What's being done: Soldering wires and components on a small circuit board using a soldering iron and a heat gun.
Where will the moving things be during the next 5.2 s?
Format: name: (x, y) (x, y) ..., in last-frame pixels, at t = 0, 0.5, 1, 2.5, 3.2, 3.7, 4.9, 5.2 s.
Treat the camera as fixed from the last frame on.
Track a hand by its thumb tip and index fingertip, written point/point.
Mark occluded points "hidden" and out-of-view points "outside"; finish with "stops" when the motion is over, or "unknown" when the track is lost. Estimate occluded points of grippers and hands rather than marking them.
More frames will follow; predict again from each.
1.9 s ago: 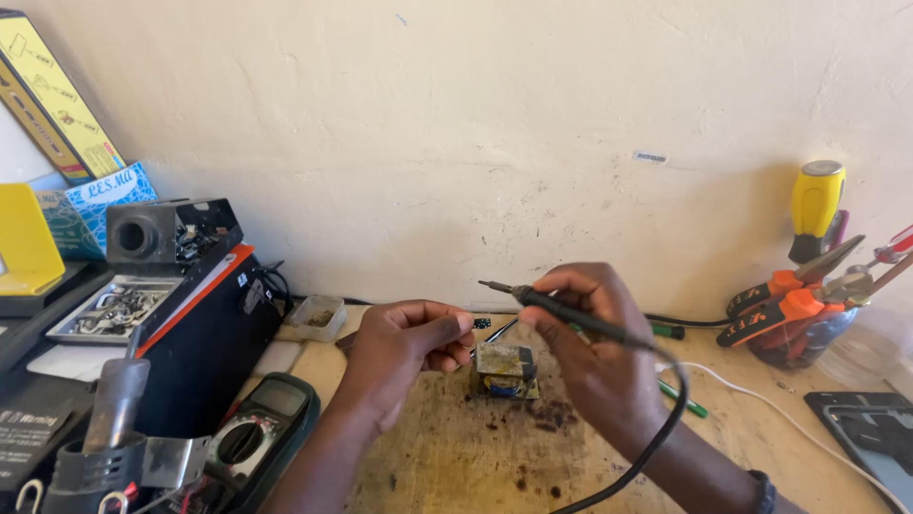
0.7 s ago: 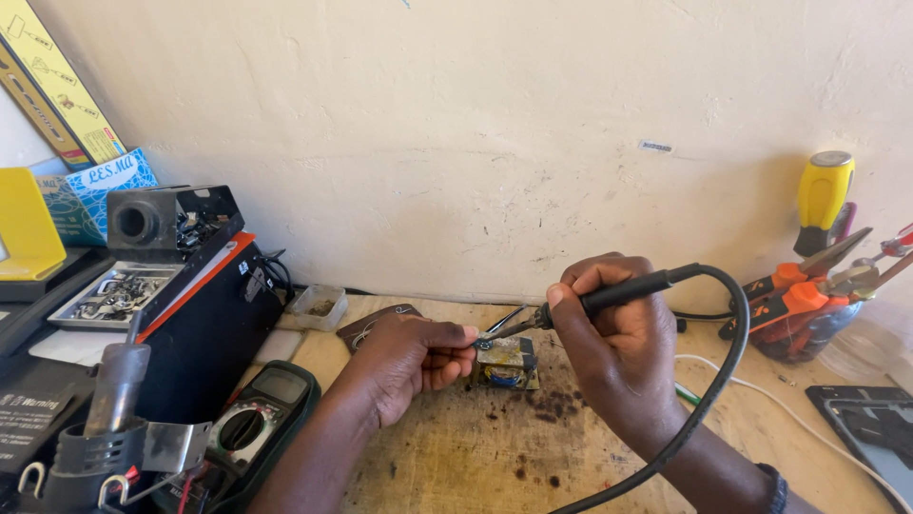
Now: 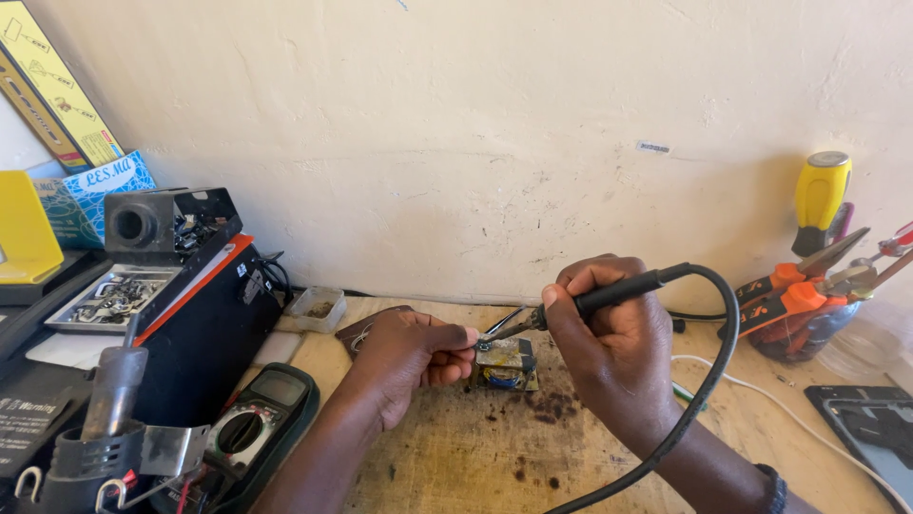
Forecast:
black corded soldering iron: (588, 303) (590, 303) (594, 300) (597, 302) (589, 308) (580, 321) stops
small green circuit board: (481, 346) (482, 346) (472, 330) (475, 320) (481, 339) stops
left hand: (478, 333)/(473, 347) (478, 338)/(474, 351) (464, 325)/(463, 333) (462, 325)/(469, 318) (475, 340)/(469, 353) (474, 350)/(463, 352) stops
right hand: (552, 291)/(571, 299) (556, 295)/(582, 292) (561, 290)/(586, 292) (559, 292)/(586, 289) (555, 295)/(579, 294) (543, 309)/(565, 308) stops

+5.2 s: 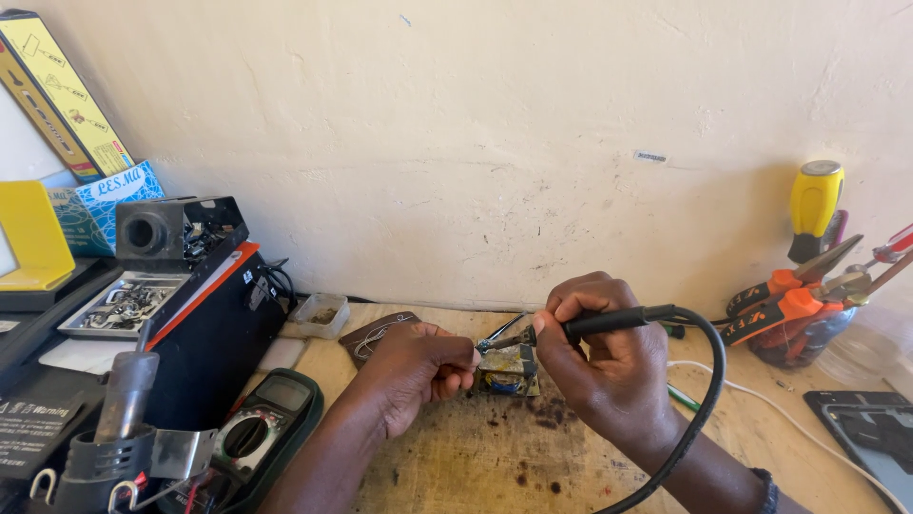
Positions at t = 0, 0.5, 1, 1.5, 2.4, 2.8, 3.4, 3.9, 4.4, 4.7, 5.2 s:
black corded soldering iron: (576, 328) (576, 330) (590, 308) (574, 280) (608, 301) (586, 320) (579, 321) stops
left hand: (475, 355)/(464, 363) (475, 356)/(462, 358) (474, 354)/(462, 362) (475, 343)/(464, 342) (475, 357)/(486, 328) stops
right hand: (541, 318)/(559, 315) (541, 319)/(557, 318) (565, 299)/(587, 295) (539, 283)/(555, 269) (561, 294)/(586, 289) (555, 312)/(573, 311) (548, 307)/(565, 310) (551, 306)/(567, 311) (550, 309)/(566, 313) (548, 310)/(563, 313) (547, 311)/(558, 316)

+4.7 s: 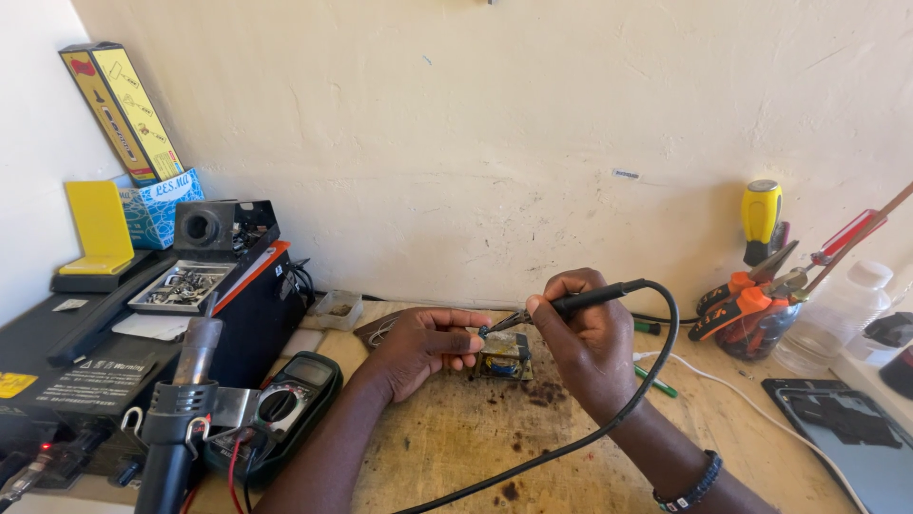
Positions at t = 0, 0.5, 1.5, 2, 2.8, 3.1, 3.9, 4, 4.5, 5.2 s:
black corded soldering iron: (564, 306) (564, 307) (557, 298) (550, 292) (536, 277) (537, 278) (542, 279) (542, 279) (547, 280) (559, 280)
right hand: (541, 294)/(554, 297) (540, 296)/(549, 299) (532, 292)/(544, 296) (526, 286)/(537, 290) (513, 280)/(522, 281) (511, 281)/(522, 281) (513, 278)/(522, 281) (513, 278)/(522, 282) (518, 278)/(527, 279) (529, 276)/(540, 278)

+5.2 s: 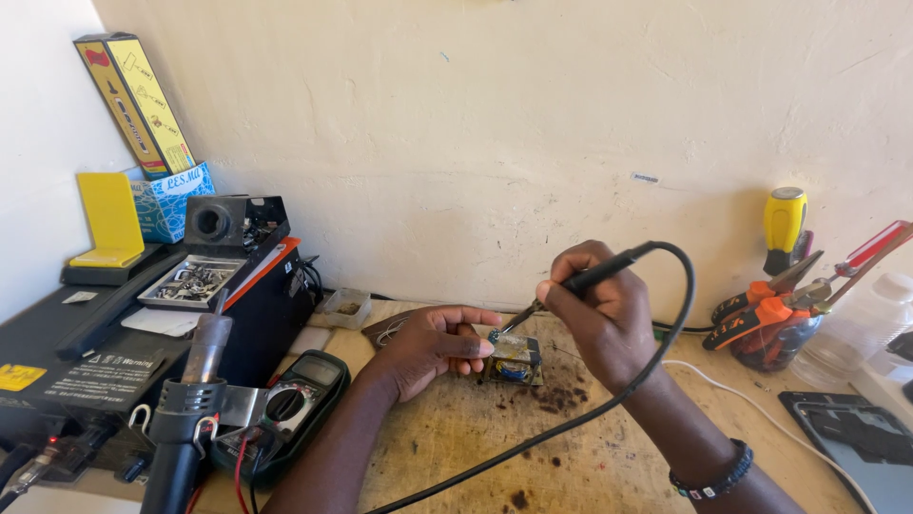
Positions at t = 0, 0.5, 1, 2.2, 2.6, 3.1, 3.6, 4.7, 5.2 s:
black corded soldering iron: (573, 286) (607, 280) (573, 290) (540, 304) (540, 305) (538, 306) (539, 306) (544, 298) (545, 296)
left hand: (488, 351)/(494, 320) (482, 338)/(487, 315) (487, 331)/(491, 309) stops
right hand: (543, 280)/(554, 283) (577, 270)/(593, 273) (538, 289)/(547, 274) (521, 317)/(507, 293) (515, 324)/(505, 296) (514, 324)/(503, 299) (513, 324)/(503, 296) (510, 331)/(508, 291) (511, 330)/(510, 288)

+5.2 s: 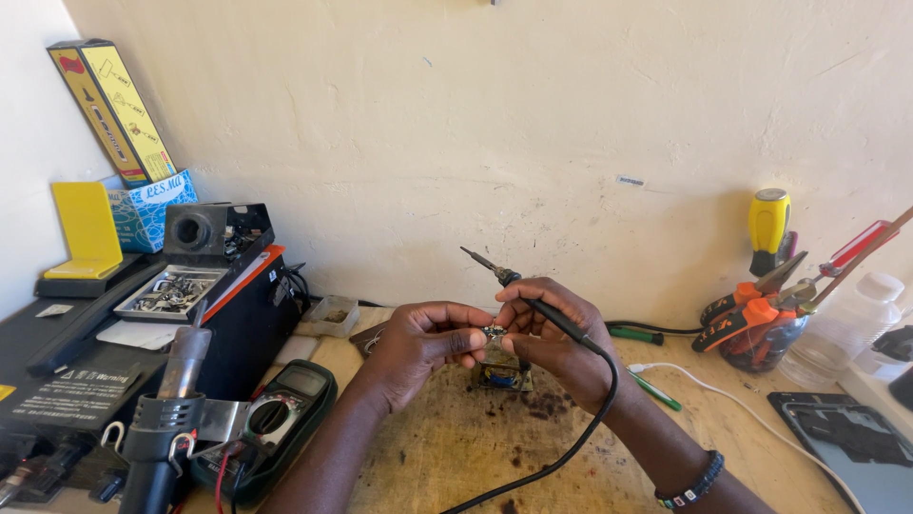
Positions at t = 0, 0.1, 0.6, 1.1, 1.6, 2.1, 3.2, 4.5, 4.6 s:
black corded soldering iron: (534, 300) (533, 300) (534, 298) (533, 298) (535, 300) (548, 296) (443, 276) (472, 277) (465, 276)
left hand: (482, 338)/(489, 319) (483, 339)/(489, 319) (487, 345)/(489, 324) (489, 349)/(491, 329) (492, 350)/(490, 330) (500, 360)/(495, 340) (398, 328)/(395, 331) (389, 324)/(399, 323) (383, 323)/(396, 322)
right hand: (500, 334)/(498, 292) (500, 332)/(500, 289) (503, 330)/(502, 289) (508, 327)/(502, 291) (507, 328)/(502, 291) (520, 308)/(513, 287) (423, 274)/(426, 293) (446, 293)/(449, 280) (442, 294)/(447, 279)

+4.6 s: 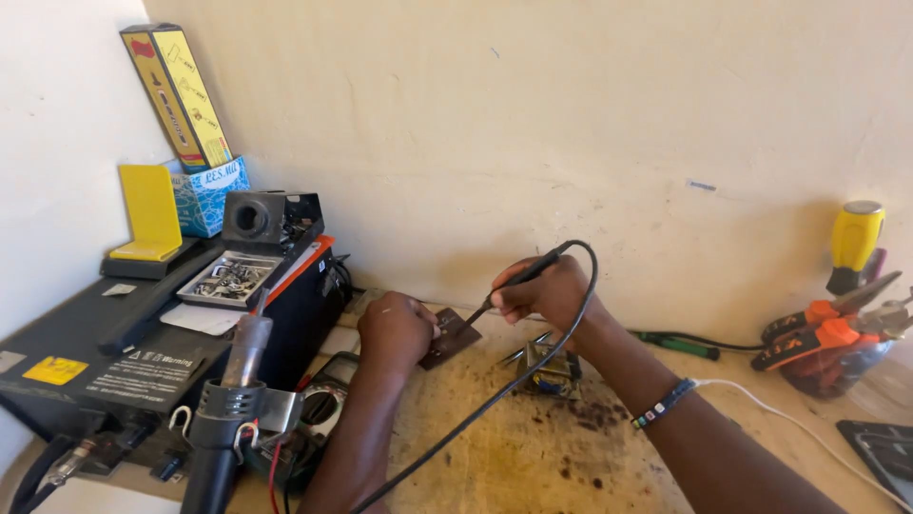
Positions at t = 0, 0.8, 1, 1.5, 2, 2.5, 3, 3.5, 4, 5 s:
black corded soldering iron: (515, 283) (607, 266) (616, 284) (557, 273) (519, 242) (397, 251) (400, 250) (669, 236) (702, 285) (646, 286)
left hand: (425, 324)/(437, 324) (428, 324)/(435, 325) (422, 316)/(432, 324) (421, 321)/(433, 325) (445, 326)/(436, 331) (464, 332)/(448, 329) (454, 334)/(447, 328) (449, 308)/(453, 311) (561, 373)/(573, 347) (552, 367)/(546, 358)
right hand: (491, 301)/(496, 285) (612, 237)/(600, 257) (625, 256)/(608, 280) (540, 259)/(548, 275) (493, 244)/(499, 246) (372, 258)/(385, 271) (378, 249)/(389, 261) (642, 219)/(649, 226) (694, 262)/(683, 273) (602, 277)/(621, 270)

